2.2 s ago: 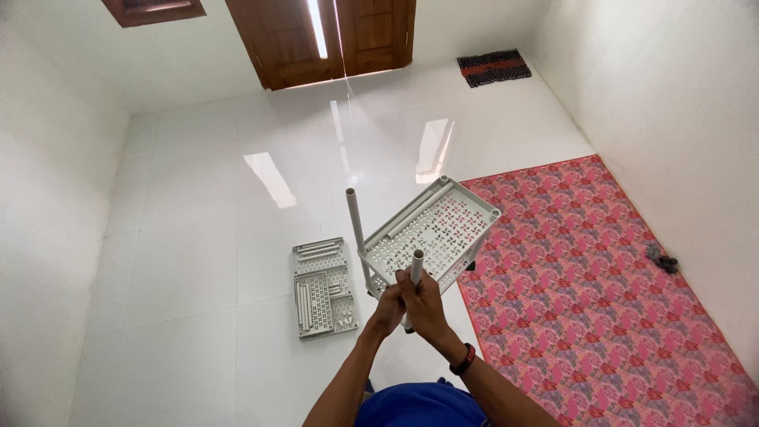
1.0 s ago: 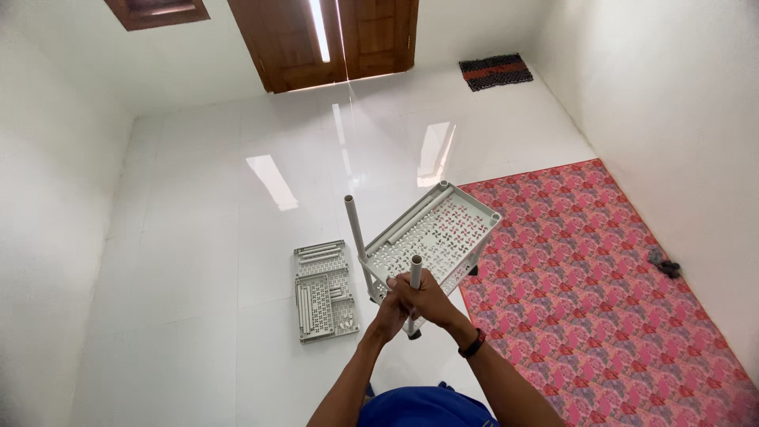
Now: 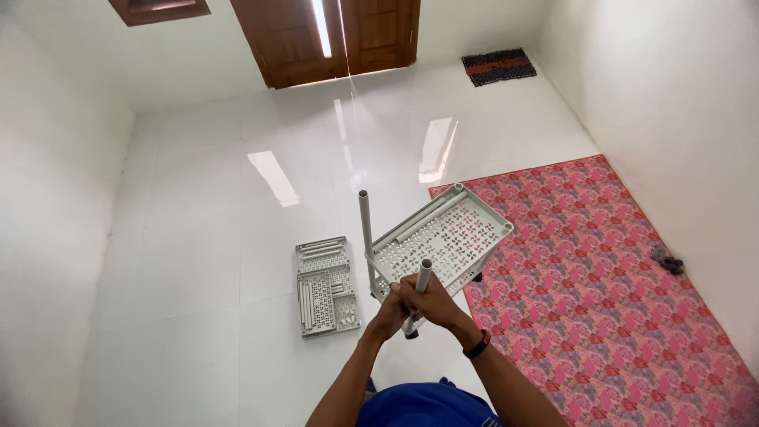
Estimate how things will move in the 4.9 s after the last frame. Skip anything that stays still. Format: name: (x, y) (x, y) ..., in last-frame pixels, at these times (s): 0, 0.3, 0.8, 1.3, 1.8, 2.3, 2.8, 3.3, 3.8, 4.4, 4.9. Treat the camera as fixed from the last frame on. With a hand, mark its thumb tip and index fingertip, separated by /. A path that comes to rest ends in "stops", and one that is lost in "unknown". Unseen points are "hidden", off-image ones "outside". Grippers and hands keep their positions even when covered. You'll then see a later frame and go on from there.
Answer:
grey plastic tube: (422, 280) (419, 276) (417, 272) (422, 280) (425, 285) (427, 287) (418, 268) (419, 270) (422, 264) (417, 263) (420, 272)
left hand: (408, 288)/(408, 304) (409, 285)/(417, 300) (405, 285)/(414, 295) (409, 282)/(418, 296) (410, 290)/(419, 296) (412, 291)/(417, 299) (407, 287)/(411, 299) (397, 280)/(417, 295) (408, 282)/(417, 294) (407, 279)/(419, 289) (410, 283)/(406, 298)
right hand: (396, 283)/(410, 304) (395, 286)/(409, 299) (399, 276)/(404, 296) (393, 284)/(413, 299) (406, 283)/(409, 300) (400, 292)/(414, 308) (401, 275)/(408, 294) (393, 281)/(409, 297) (401, 268)/(412, 290) (402, 279)/(408, 291) (399, 275)/(408, 299)

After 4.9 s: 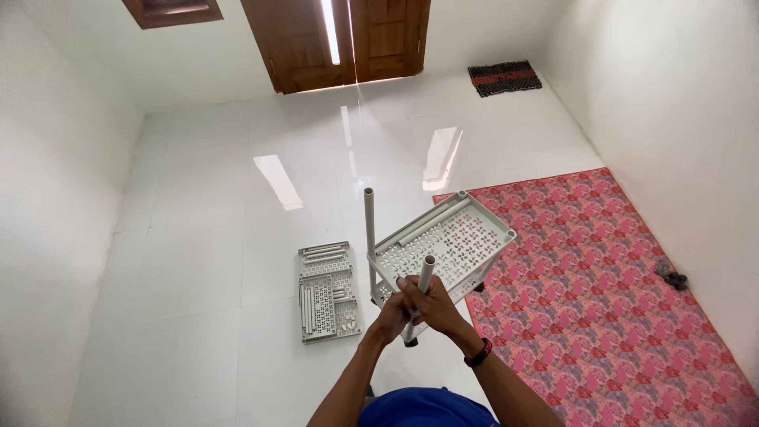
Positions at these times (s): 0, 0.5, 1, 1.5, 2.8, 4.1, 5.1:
left hand: (413, 288)/(408, 304) (408, 285)/(420, 298) (411, 289)/(411, 306) (409, 285)/(418, 299) (407, 287)/(418, 297) (408, 287)/(414, 303) (404, 286)/(416, 289)
right hand: (403, 281)/(412, 305) (405, 287)/(406, 296) (401, 279)/(410, 304) (406, 279)/(406, 285) (407, 283)/(406, 287) (401, 275)/(412, 301) (404, 283)/(404, 286)

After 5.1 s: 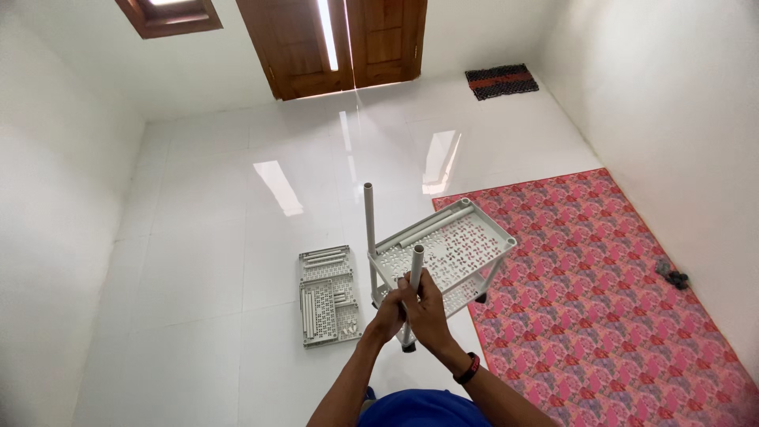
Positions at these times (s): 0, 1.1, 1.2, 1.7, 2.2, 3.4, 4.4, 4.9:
grey plastic tiered trolley rack: (442, 253) (440, 256) (440, 256) (447, 256) (457, 268) (454, 265) (443, 272) (432, 273)
grey plastic tube: (416, 269) (421, 273) (425, 275) (420, 281) (429, 282) (413, 280) (435, 258) (423, 269)
grey plastic tube: (370, 218) (371, 220) (374, 219) (376, 218) (393, 219) (379, 219) (375, 221) (362, 223)
left hand: (405, 289)/(417, 291) (407, 289)/(416, 300) (410, 289)/(417, 301) (405, 286)/(418, 302) (412, 292)/(424, 306) (407, 290)/(413, 305) (395, 306)/(400, 315) (387, 305)/(387, 315)
right hand: (403, 283)/(404, 287) (404, 282)/(403, 293) (410, 282)/(407, 295) (398, 289)/(409, 308) (406, 306)/(421, 313) (391, 289)/(405, 307) (420, 267)/(436, 277) (443, 274)/(442, 265)

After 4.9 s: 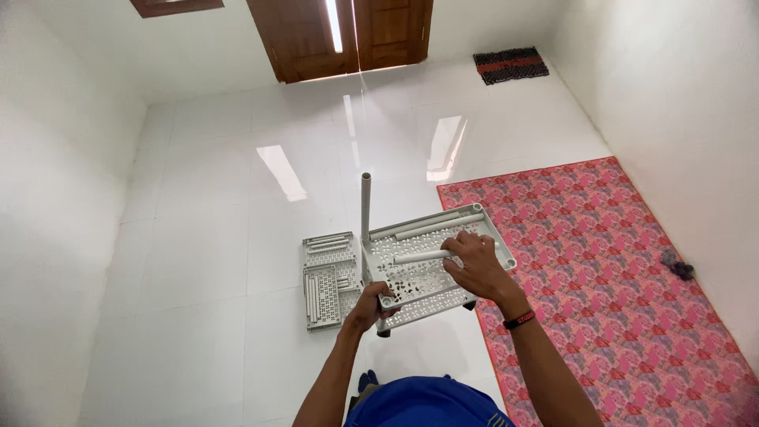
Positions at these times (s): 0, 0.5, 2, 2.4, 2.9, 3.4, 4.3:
grey plastic tiered trolley rack: (435, 260) (426, 245) (428, 232) (423, 236) (419, 237) (410, 226) (435, 234)
grey plastic tube: (427, 256) (434, 272) (409, 216) (404, 223) (394, 220) (412, 199) (452, 210)
grey plastic tube: (365, 209) (351, 207) (385, 244) (393, 260) (401, 255) (421, 242) (425, 261)
left hand: (389, 291)/(390, 301) (389, 284)/(392, 294) (353, 261)/(361, 273) (384, 260)/(405, 276) (401, 266)/(406, 284) (403, 253)/(418, 270) (413, 270)/(421, 283)
right hand: (447, 262)/(445, 253) (458, 253)/(459, 233) (462, 248)/(449, 243) (463, 246)/(449, 242) (470, 225)/(468, 213) (410, 263)/(402, 255) (398, 272)/(408, 289)

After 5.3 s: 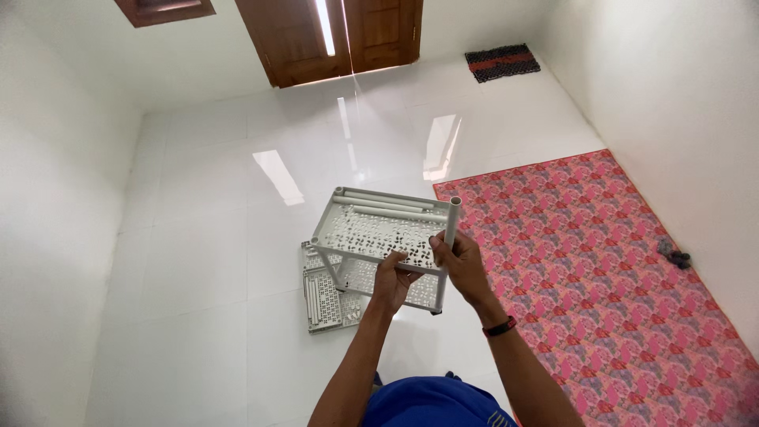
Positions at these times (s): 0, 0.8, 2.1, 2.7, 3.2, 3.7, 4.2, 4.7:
grey plastic tube: (451, 227) (455, 251) (448, 257) (449, 240) (454, 263) (450, 241) (445, 268) (451, 242)
left hand: (402, 256)/(407, 253) (401, 266)/(400, 267) (397, 270)/(399, 264) (399, 265)/(397, 261) (399, 272)/(402, 266) (398, 265)/(397, 256) (397, 270)/(400, 270) (398, 264)/(399, 257)
right hand: (435, 240)/(435, 251) (425, 265)/(446, 277) (418, 267)/(438, 277) (427, 244)/(436, 266) (423, 278)/(451, 285) (432, 242)/(433, 262) (418, 288)/(445, 291) (437, 245)/(433, 257)

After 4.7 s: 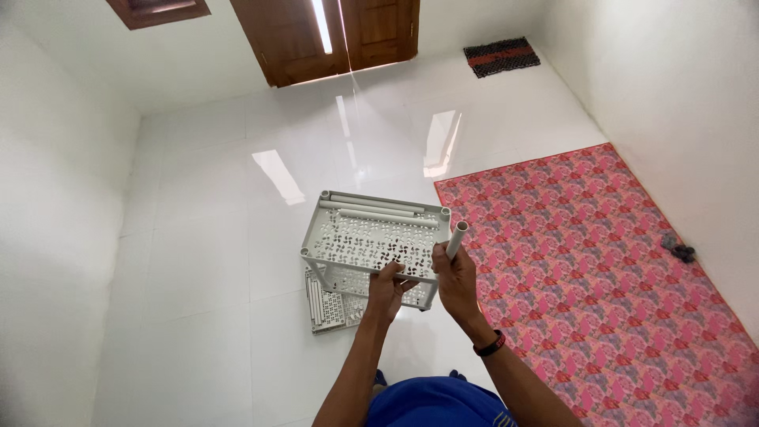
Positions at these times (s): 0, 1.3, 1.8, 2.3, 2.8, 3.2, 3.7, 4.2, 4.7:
grey plastic tiered trolley rack: (375, 242) (373, 243) (392, 249) (373, 249) (390, 250) (379, 248) (379, 249) (390, 248) (377, 246)
grey plastic tube: (387, 217) (386, 219) (408, 228) (385, 222) (405, 229) (393, 223) (394, 225) (404, 227) (391, 224)
grey plastic tube: (454, 244) (453, 247) (455, 273) (455, 247) (449, 276) (448, 247) (449, 253) (449, 271) (452, 258)
left hand: (400, 266)/(401, 259) (397, 268)/(398, 260) (402, 279)/(408, 271) (401, 268)/(400, 263) (401, 279)/(405, 276) (402, 264)/(403, 263) (398, 273)/(401, 263) (402, 276)/(405, 272) (400, 271)/(402, 265)
right hand: (439, 248)/(436, 259) (433, 250)/(434, 265) (425, 286)/(446, 296) (439, 252)/(437, 256) (421, 286)/(436, 300) (432, 257)/(433, 251) (428, 257)/(428, 270) (420, 277)/(424, 288) (428, 259)/(427, 259)

